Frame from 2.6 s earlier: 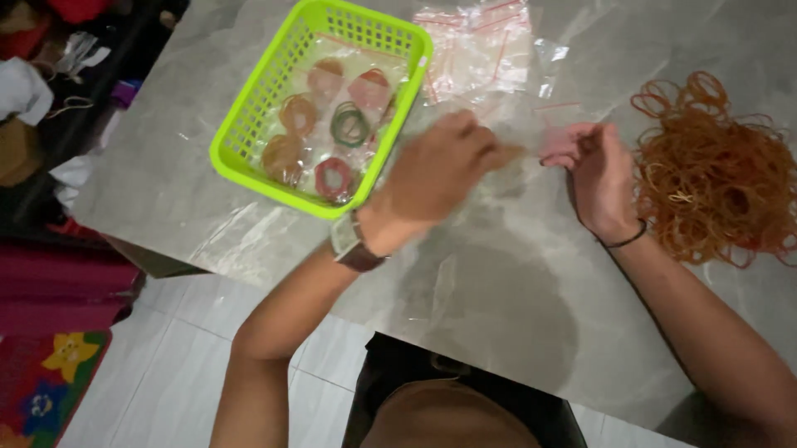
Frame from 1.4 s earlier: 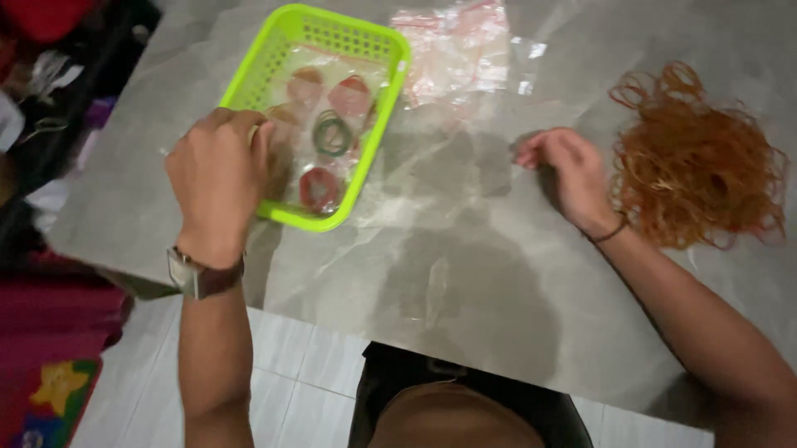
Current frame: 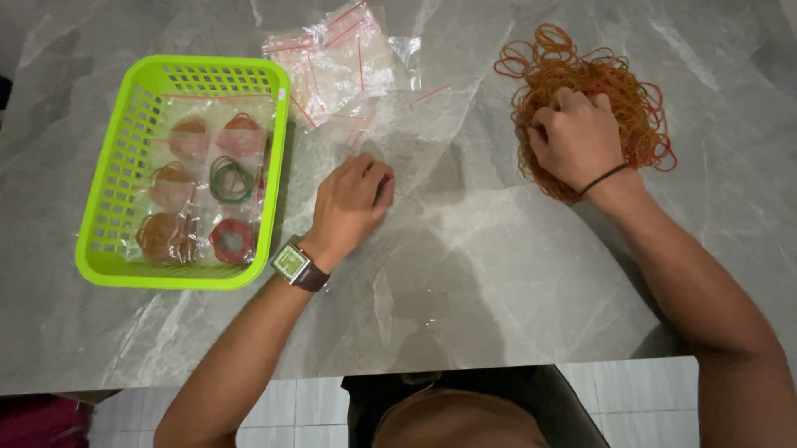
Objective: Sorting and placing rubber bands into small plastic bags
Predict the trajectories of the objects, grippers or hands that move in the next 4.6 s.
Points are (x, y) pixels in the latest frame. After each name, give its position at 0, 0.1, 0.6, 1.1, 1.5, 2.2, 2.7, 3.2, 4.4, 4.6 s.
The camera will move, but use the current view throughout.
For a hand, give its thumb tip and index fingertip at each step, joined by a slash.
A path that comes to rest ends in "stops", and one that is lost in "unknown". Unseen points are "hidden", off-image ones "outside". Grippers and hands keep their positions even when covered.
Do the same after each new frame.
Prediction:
left hand: (391, 178)/(385, 182) (392, 180)/(384, 180) (390, 181)/(386, 182) (389, 182)/(387, 183) (387, 181)/(386, 184) (389, 183)/(387, 182) (390, 182)/(387, 182) (392, 182)/(389, 182) (431, 195)/(427, 194) (426, 201)/(428, 184)
right hand: (536, 130)/(543, 126) (536, 126)/(544, 124) (458, 178)/(456, 175) (578, 121)/(585, 114) (576, 122)/(574, 111) (573, 112)/(574, 118) (594, 100)/(592, 100) (519, 138)/(516, 139) (457, 160)/(460, 157) (541, 111)/(540, 110)

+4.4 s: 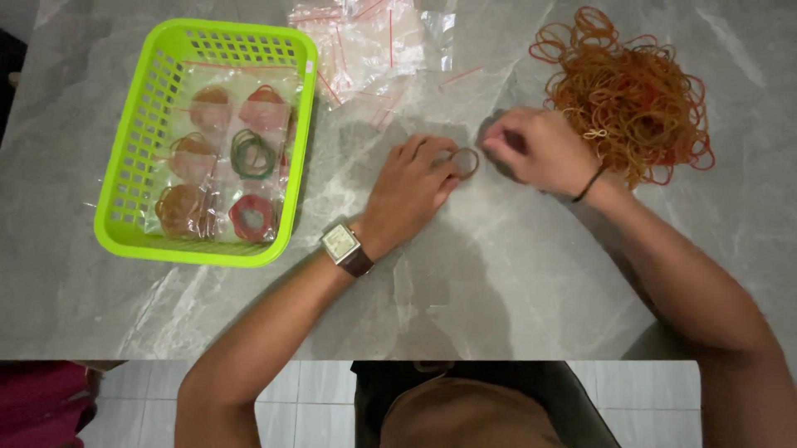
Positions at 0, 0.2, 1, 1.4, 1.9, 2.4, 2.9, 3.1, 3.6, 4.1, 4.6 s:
bunch of brown rubber bands: (463, 163) (463, 163) (463, 162) (462, 162) (460, 164) (461, 160) (462, 163) (463, 162) (460, 159) (452, 164) (447, 167)
tan rubber band: hidden hidden (577, 91) (483, 158) hidden hidden hidden hidden hidden hidden hidden
left hand: (457, 178)/(452, 178) (451, 185)/(455, 167) (451, 180)/(452, 163) (460, 181)/(457, 159) (440, 155)/(443, 150) (445, 156)/(439, 145) (453, 168)/(455, 156) (465, 184)/(461, 168) (449, 175)/(444, 169) (444, 186)/(442, 159) (444, 180)/(439, 138)
right hand: (486, 143)/(489, 140) (578, 96)/(577, 95) (589, 79)/(587, 81) (493, 142)/(491, 133) (477, 156)/(474, 146) (472, 147)/(473, 134) (474, 152)/(477, 148) (478, 147)/(479, 142) (576, 144)/(574, 148) (558, 146)/(560, 141) (470, 165)/(470, 166)

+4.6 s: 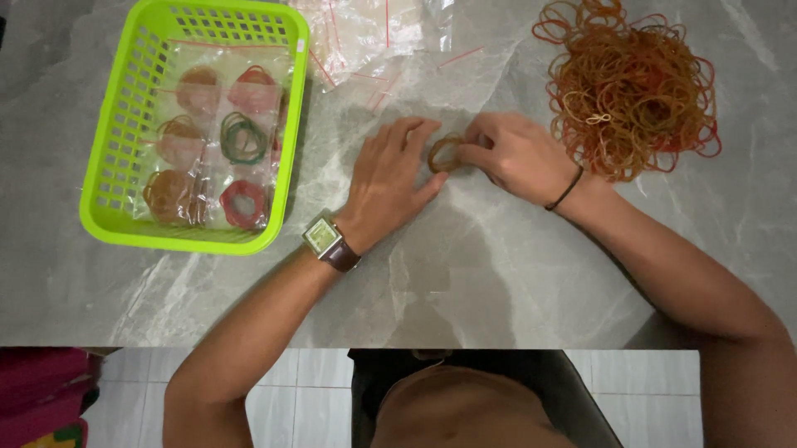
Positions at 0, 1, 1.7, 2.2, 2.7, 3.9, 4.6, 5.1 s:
tan rubber band: hidden hidden hidden hidden hidden (581, 102) (490, 139) (458, 133)
left hand: (443, 168)/(438, 123) (443, 162)/(440, 151) (446, 166)/(439, 142) (449, 171)/(431, 119) (456, 165)/(444, 138) (450, 171)/(442, 131) (451, 172)/(439, 137) (458, 172)/(438, 128)
right hand: (470, 152)/(470, 153) (579, 140)/(570, 133) (531, 130)/(531, 127) (458, 127)/(452, 118) (472, 169)/(467, 154) (593, 106)/(593, 103) (507, 124)/(507, 121) (469, 139)/(471, 124)

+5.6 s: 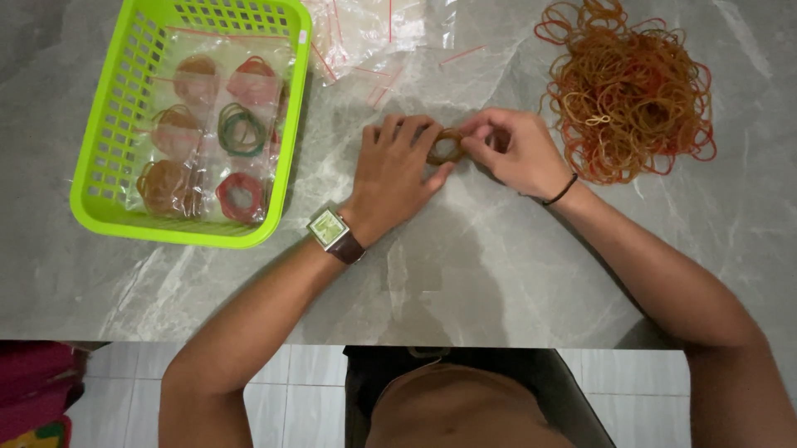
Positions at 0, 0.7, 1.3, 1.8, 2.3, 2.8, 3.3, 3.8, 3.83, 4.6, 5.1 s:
bunch of brown rubber bands: (445, 146) (446, 145) (445, 146) (439, 146) (441, 145) (440, 150) (440, 149) (436, 146) (435, 146) (408, 148) (407, 152)
left hand: (453, 164)/(440, 128) (444, 159)/(440, 129) (452, 166)/(434, 129) (448, 170)/(432, 107) (451, 163)/(436, 122) (449, 167)/(431, 128) (449, 164)/(439, 104) (451, 159)/(452, 151) (450, 158)/(449, 151) (426, 150)/(410, 134) (433, 164)/(415, 127)
right hand: (465, 145)/(462, 132) (490, 139)/(488, 129) (544, 123)/(544, 118) (468, 144)/(472, 144) (464, 145)/(463, 137) (524, 124)/(510, 115) (562, 108)/(562, 103) (554, 111)/(560, 106) (553, 110)/(559, 106) (478, 141)/(481, 134) (479, 140)/(474, 130)

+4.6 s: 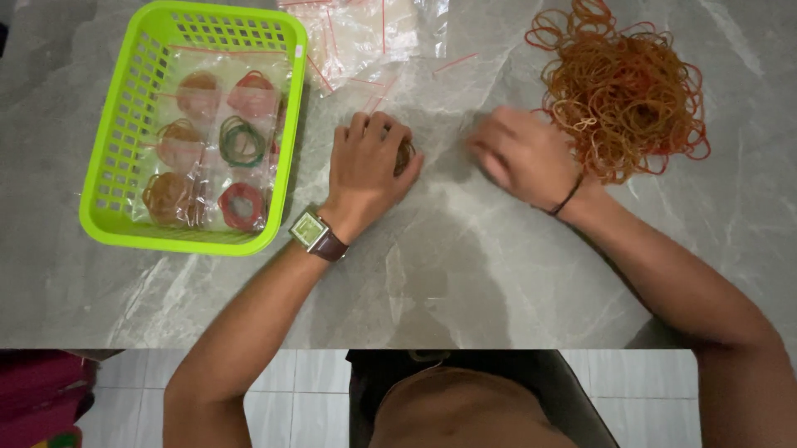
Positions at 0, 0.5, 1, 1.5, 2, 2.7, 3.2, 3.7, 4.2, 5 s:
bunch of brown rubber bands: (402, 154) (395, 158) (404, 156) (410, 154) (405, 157) (385, 162) (398, 152) stops
tan rubber band: hidden hidden hidden (562, 105) (566, 89) (448, 152) hidden hidden hidden hidden
tan rubber band: hidden hidden hidden hidden hidden hidden hidden (585, 114) (545, 116) (453, 150)
left hand: (420, 155)/(405, 141) (427, 169)/(410, 133) (427, 168)/(410, 138) (427, 168)/(411, 138) (427, 169)/(411, 137) (425, 169)/(414, 138) (437, 177)/(437, 164) (436, 176)/(440, 148) (436, 174)/(441, 146) (436, 166)/(433, 146)
right hand: (471, 146)/(474, 139) (472, 145)/(467, 136) (533, 116)/(524, 115) (576, 105)/(577, 108) (591, 83)/(593, 87) (465, 156)/(474, 155) (566, 98)/(572, 94) (587, 93)/(597, 91) (553, 96)/(556, 98) (471, 152)/(468, 148)

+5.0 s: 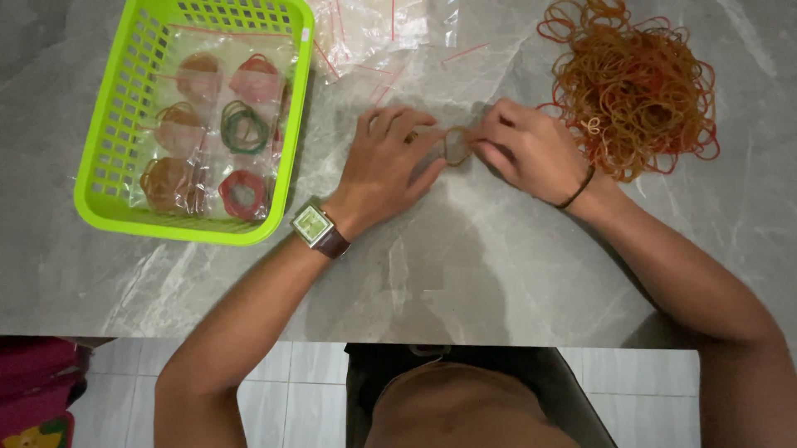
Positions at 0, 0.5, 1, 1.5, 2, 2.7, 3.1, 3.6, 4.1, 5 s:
left hand: (443, 158)/(441, 138) (447, 149)/(445, 144) (434, 134)/(429, 139) (443, 142)/(446, 143) (442, 141)/(449, 141) (453, 145)/(448, 137) (463, 156)/(456, 148) (462, 163)/(461, 154) (437, 139)/(440, 138) (445, 133)/(446, 116)
right hand: (479, 145)/(476, 140) (469, 155)/(464, 148) (471, 147)/(468, 142) (464, 148)/(466, 141) (477, 131)/(481, 120) (476, 135)/(477, 129) (464, 151)/(466, 140) (460, 156)/(465, 142) (469, 153)/(464, 141) (475, 132)/(480, 119)

